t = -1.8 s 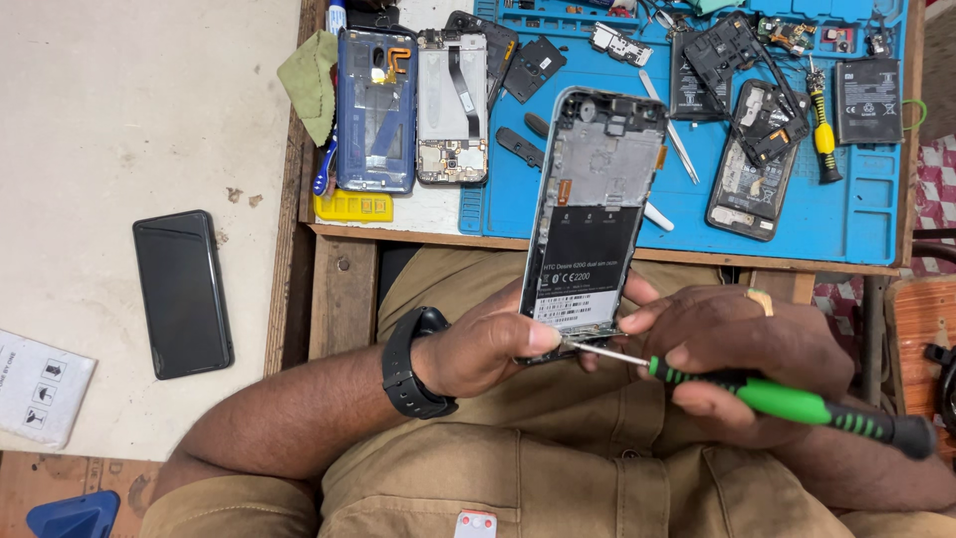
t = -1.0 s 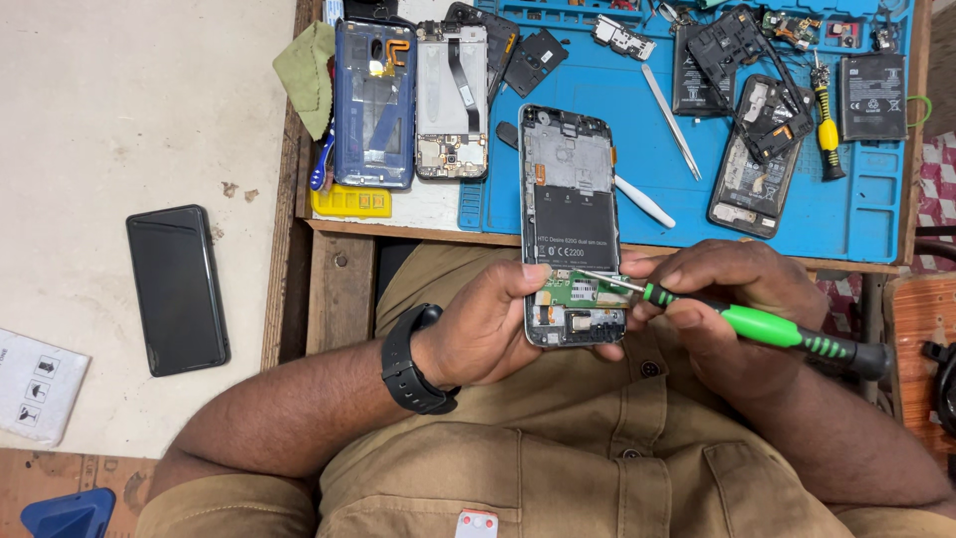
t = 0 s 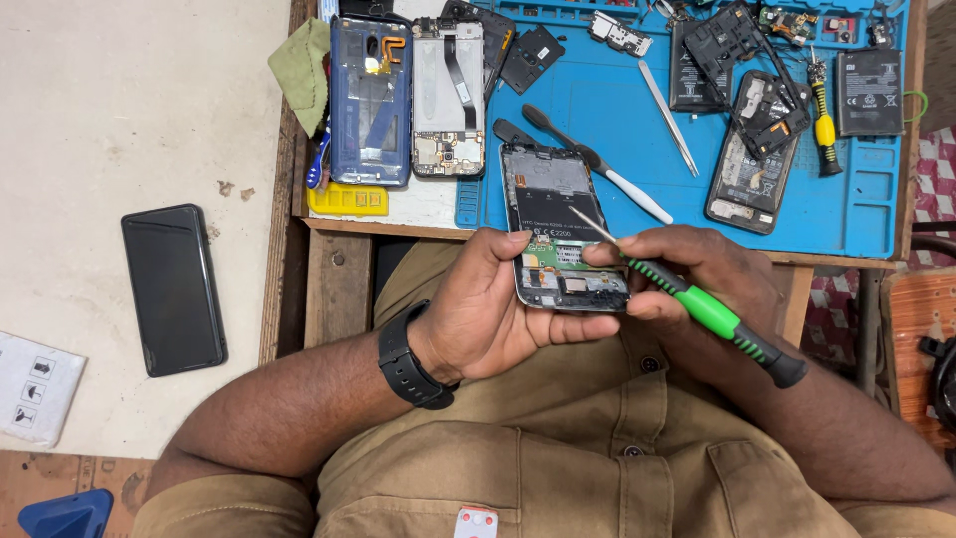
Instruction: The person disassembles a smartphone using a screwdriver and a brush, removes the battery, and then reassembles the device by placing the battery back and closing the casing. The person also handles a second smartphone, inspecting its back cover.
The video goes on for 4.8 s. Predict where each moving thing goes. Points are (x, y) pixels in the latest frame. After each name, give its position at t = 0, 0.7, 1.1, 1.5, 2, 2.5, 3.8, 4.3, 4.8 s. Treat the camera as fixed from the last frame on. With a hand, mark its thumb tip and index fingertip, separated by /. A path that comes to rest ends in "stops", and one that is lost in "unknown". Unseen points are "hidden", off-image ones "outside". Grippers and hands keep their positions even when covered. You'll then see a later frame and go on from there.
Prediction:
opened HTC smartphone frame: (562, 229) (573, 213) (572, 208) (561, 209) (556, 204) (549, 203) (552, 209) (554, 211) (561, 215)
green and black screwdriver: (693, 299) (756, 344) (750, 406) (704, 448) (700, 445) (673, 435) (693, 432) (689, 427) (675, 411)
left hand: (520, 227)/(598, 239) (548, 306)/(616, 260) (540, 333)/(610, 254) (539, 351)/(604, 251) (547, 350)/(601, 244) (520, 274)/(604, 252) (539, 354)/(619, 256) (539, 338)/(610, 253) (487, 256)/(601, 246)
right hand: (626, 306)/(632, 247) (722, 350)/(701, 290) (657, 396)/(667, 369) (614, 410)/(631, 397) (610, 402)/(626, 397) (589, 394)/(605, 389) (604, 385)/(624, 383) (600, 394)/(620, 374) (596, 370)/(617, 360)

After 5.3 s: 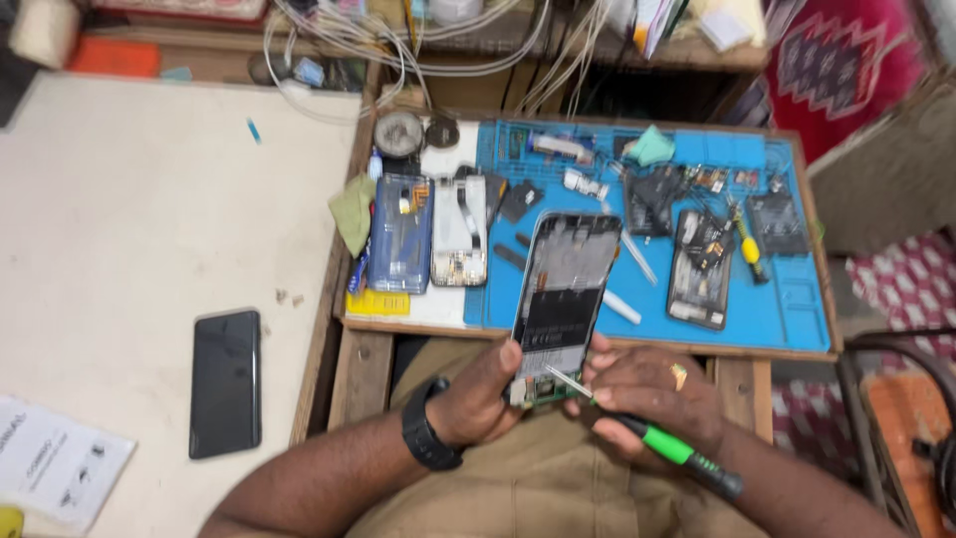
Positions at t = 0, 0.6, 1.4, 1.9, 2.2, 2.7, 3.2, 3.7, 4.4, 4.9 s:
opened HTC smartphone frame: (562, 309) (555, 327) (565, 332) (565, 331) (566, 327) (567, 327) (567, 328) (570, 328) (575, 333) (577, 338)
green and black screwdriver: (648, 433) (636, 408) (642, 394) (645, 395) (645, 396) (651, 392) (651, 396) (660, 397) (690, 364) (703, 333)
left hand: (505, 343)/(588, 335) (502, 334)/(573, 332) (516, 340)/(574, 338) (518, 340)/(574, 330) (517, 338)/(572, 329) (518, 339)/(573, 328) (519, 338)/(574, 324) stops
right hand: (591, 416)/(601, 396) (602, 404)/(609, 377) (611, 383)/(624, 365) (614, 384)/(626, 364) (614, 385)/(624, 363) (620, 383)/(632, 361) (622, 386)/(630, 365) (628, 384)/(639, 363) (659, 357)/(660, 333) (680, 331)/(667, 318)

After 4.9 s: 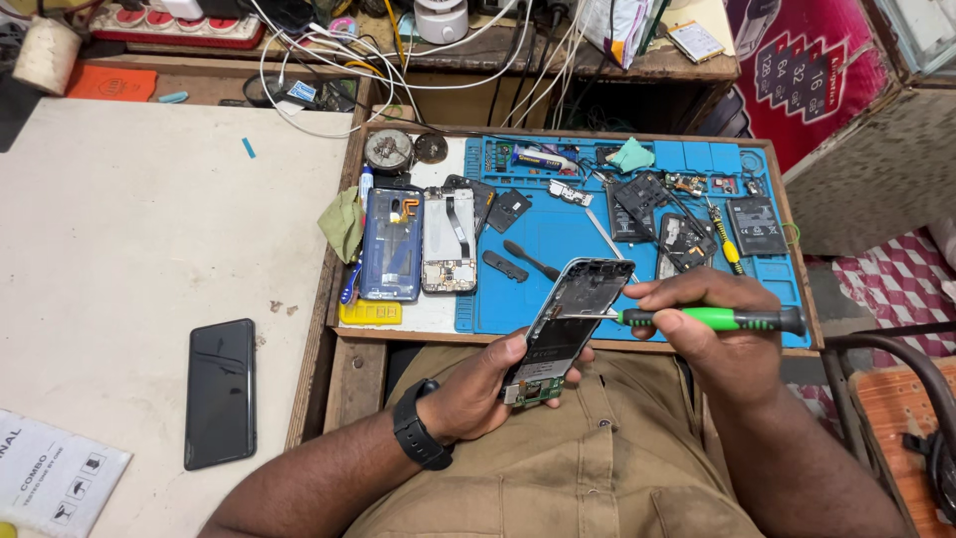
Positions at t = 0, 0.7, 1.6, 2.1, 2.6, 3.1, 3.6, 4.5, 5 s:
opened HTC smartphone frame: (566, 330) (571, 334) (570, 334) (560, 329) (562, 334) (564, 338) (573, 340) (579, 348) (574, 342)
green and black screwdriver: (687, 318) (697, 319) (684, 353) (620, 333) (622, 326) (619, 331) (637, 359) (655, 382) (639, 362)
left hand: (514, 335)/(574, 328) (521, 339)/(578, 331) (519, 340)/(577, 334) (516, 337)/(571, 332) (521, 343)/(575, 331) (523, 347)/(581, 342) (525, 350)/(584, 349) (530, 372)/(590, 356) (532, 365)/(588, 349)
right hand: (665, 318)/(652, 305) (668, 316)/(659, 302) (653, 350)/(646, 331) (571, 352)/(586, 338) (564, 346)/(587, 329) (571, 344)/(578, 338) (581, 366)/(588, 369) (581, 381)/(601, 393) (572, 368)/(583, 368)

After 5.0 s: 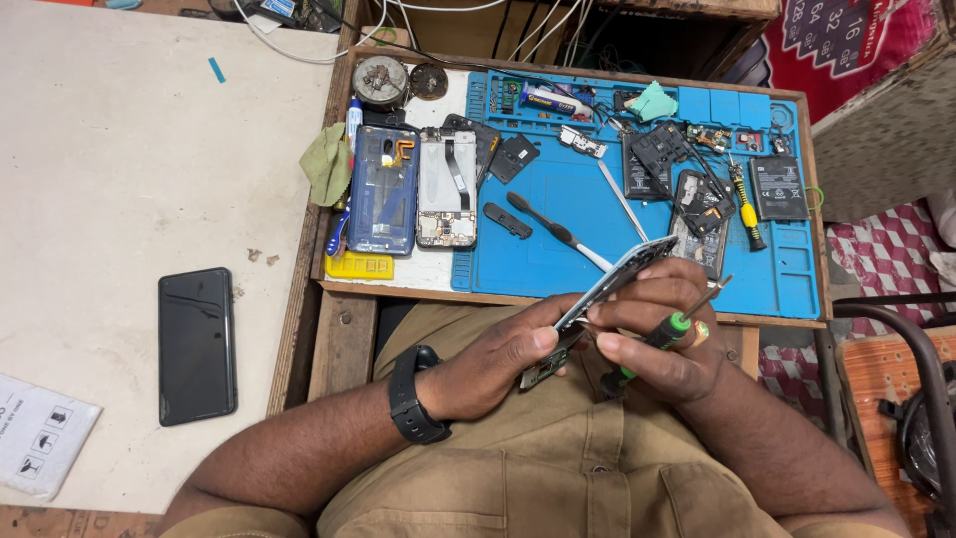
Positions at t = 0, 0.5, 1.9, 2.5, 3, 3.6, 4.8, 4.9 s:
green and black screwdriver: (666, 333) (664, 345) (706, 345) (660, 311) (712, 312) (688, 269) (650, 288) (652, 287)
left hand: (547, 331)/(602, 312) (543, 332)/(600, 315) (523, 310)/(585, 311) (526, 308)/(584, 304) (525, 315)/(589, 300) (511, 294)/(592, 307) (564, 306)/(552, 287) (563, 309)/(557, 285)
right hand: (587, 334)/(606, 339) (586, 331)/(604, 353) (603, 355)/(652, 359) (574, 321)/(611, 318) (616, 312)/(666, 316) (664, 274)/(654, 240) (615, 291)/(613, 279) (616, 290)/(613, 280)

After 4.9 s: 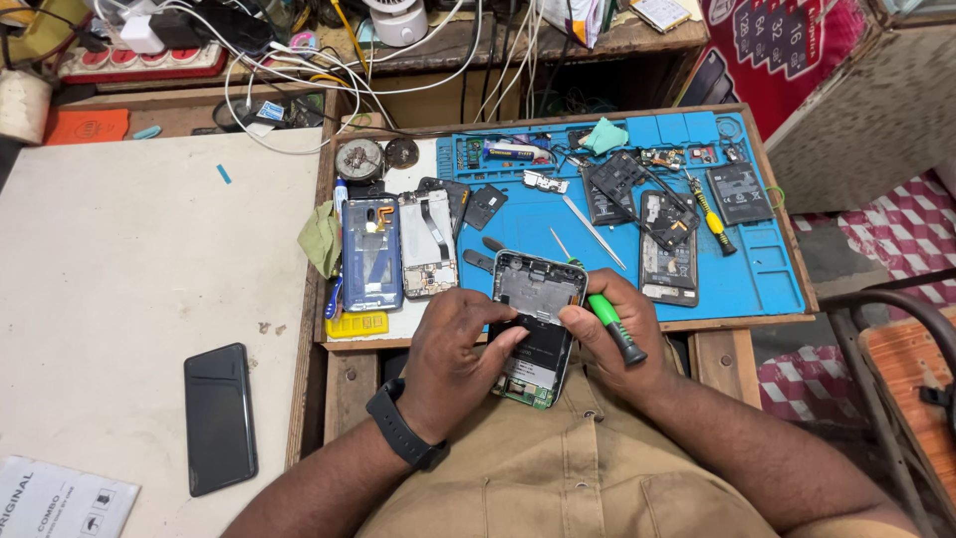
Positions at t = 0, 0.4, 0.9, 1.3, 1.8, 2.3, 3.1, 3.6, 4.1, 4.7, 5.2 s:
opened HTC smartphone frame: (535, 327) (532, 332) (541, 327) (538, 330) (538, 330) (537, 331) (554, 334) (557, 336) (558, 348) stops
green and black screwdriver: (600, 305) (596, 309) (603, 306) (599, 305) (597, 301) (597, 300) (622, 317) (625, 314) (628, 323) stops
left hand: (518, 336)/(506, 315) (515, 337)/(496, 323) (511, 345)/(501, 339) (506, 349)/(499, 347) (505, 349)/(496, 350) (505, 352)/(496, 350) (505, 361)/(512, 340) (515, 380)/(522, 373) (521, 386)/(527, 396) (523, 391)/(536, 398) (521, 390)/(536, 396)
right hand: (567, 312)/(568, 304) (565, 318)/(568, 311) (574, 309)/(573, 306) (573, 308)/(571, 311) (573, 304)/(570, 307) (577, 305)/(570, 306) (603, 329)/(597, 318) (608, 328)/(601, 313) (615, 344)/(604, 324) stops

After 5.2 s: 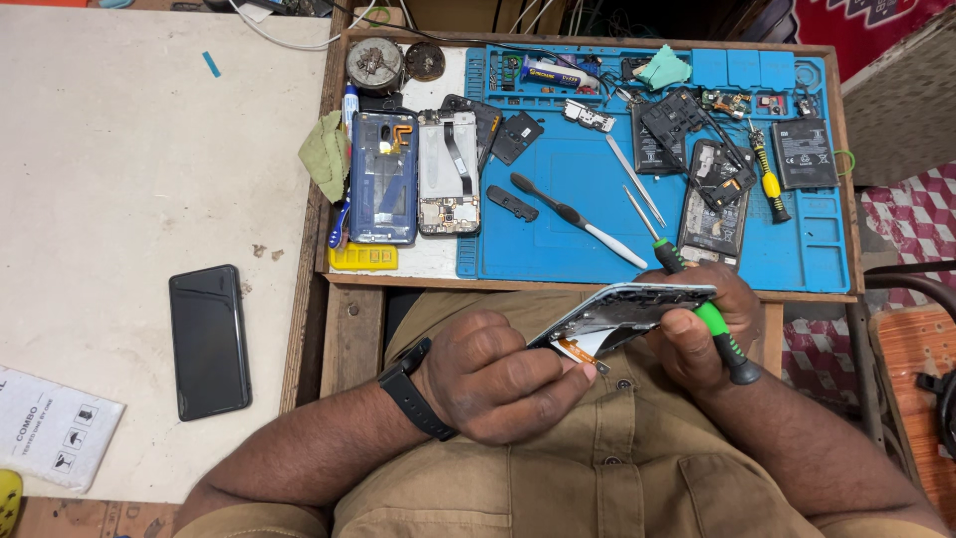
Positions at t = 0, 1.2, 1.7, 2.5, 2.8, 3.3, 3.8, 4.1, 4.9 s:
opened HTC smartphone frame: (615, 320) (583, 295) (580, 276) (580, 284) (578, 274) (560, 265) (558, 262) (526, 250) (504, 221)
green and black screwdriver: (698, 299) (660, 271) (663, 224) (641, 210) (671, 208) (652, 308) (636, 314) (639, 262) (614, 183)
left hand: (569, 362)/(588, 373) (551, 284)/(544, 290) (561, 282)/(569, 262) (572, 314)/(574, 238) (560, 302)/(581, 281) (549, 290)/(562, 279) (550, 294)/(551, 278) (525, 275)/(536, 252) (509, 254)/(512, 221)
right hand: (677, 323)/(663, 295) (630, 276)/(626, 269) (631, 242)/(636, 191) (577, 262)/(608, 203) (632, 235)/(643, 180) (639, 321)/(617, 276) (613, 310)/(606, 277) (618, 265)/(608, 237) (604, 236)/(591, 206)

